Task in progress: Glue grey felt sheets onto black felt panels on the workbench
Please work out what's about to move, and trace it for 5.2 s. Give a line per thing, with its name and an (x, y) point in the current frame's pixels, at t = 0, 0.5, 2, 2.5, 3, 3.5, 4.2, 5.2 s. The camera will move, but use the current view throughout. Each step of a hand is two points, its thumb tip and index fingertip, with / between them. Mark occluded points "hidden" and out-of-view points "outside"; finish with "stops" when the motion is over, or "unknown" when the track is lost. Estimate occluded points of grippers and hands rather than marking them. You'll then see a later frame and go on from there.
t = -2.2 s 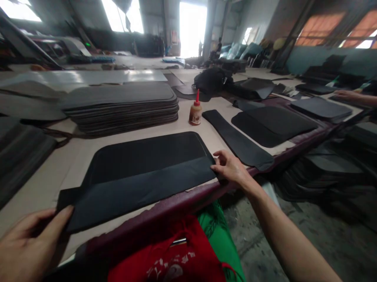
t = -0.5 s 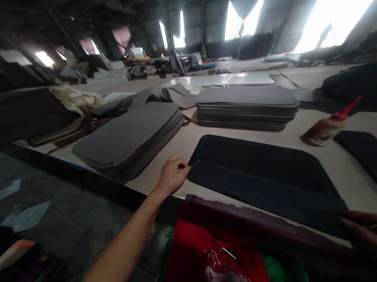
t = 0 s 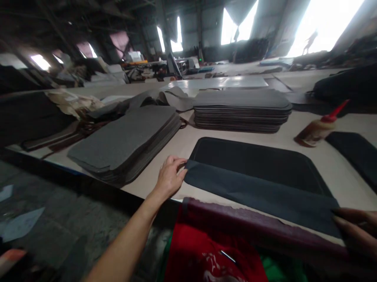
black fabric strip: (253, 194) (244, 188) hidden hidden (240, 190) stops
glue bottle with red nozzle: (316, 131) (316, 131) (316, 131) (319, 126) (283, 144) (242, 169) (206, 167) (199, 165)
left hand: (185, 169)/(187, 162) (203, 175)/(204, 165) unknown

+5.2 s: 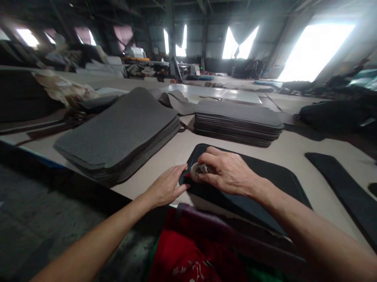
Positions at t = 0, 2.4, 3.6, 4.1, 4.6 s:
glue bottle with red nozzle: (200, 172) outside (318, 154) stops
grey felt sheet: (121, 129) (121, 129) (121, 129) (107, 124) (103, 107)
left hand: (188, 185)/(190, 167) (182, 182)/(189, 167) (180, 183)/(186, 170) (118, 161)/(118, 154) (68, 138)/(77, 135)
right hand: (202, 173)/(201, 169) outside unknown

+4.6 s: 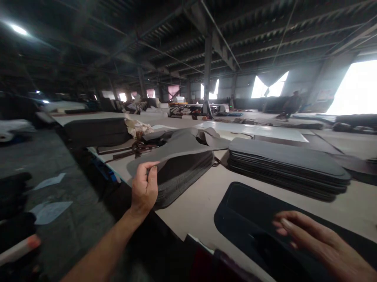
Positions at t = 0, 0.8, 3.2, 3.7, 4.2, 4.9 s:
grey felt sheet: (177, 149) (178, 170) (203, 178) (274, 174) (282, 228) (276, 228)
left hand: (154, 167)/(156, 164) (183, 214)/(189, 211) unknown

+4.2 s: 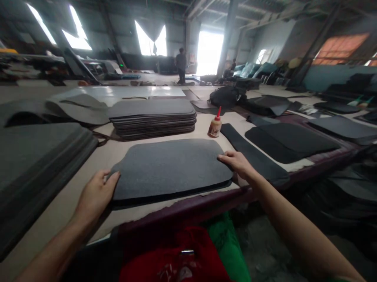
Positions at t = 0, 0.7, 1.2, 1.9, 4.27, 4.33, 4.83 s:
grey felt sheet: (171, 166) (171, 168) (175, 169) (177, 167) (167, 173) stops
right hand: (217, 157)/(223, 162) (218, 163)/(224, 167) (220, 162)/(226, 165) (221, 163)/(227, 166) (219, 152)/(220, 153) (209, 156)/(209, 154) (194, 174)/(194, 160)

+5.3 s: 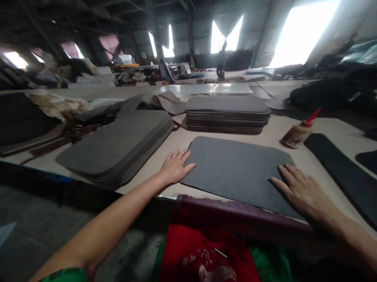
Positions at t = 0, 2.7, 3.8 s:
grey felt sheet: (237, 170) (235, 154) (222, 98)
left hand: (193, 165)/(190, 153) (186, 80)/(187, 80) (185, 109)/(190, 105)
right hand: (287, 185)/(277, 179) (319, 76)/(317, 76) (265, 105)/(256, 107)

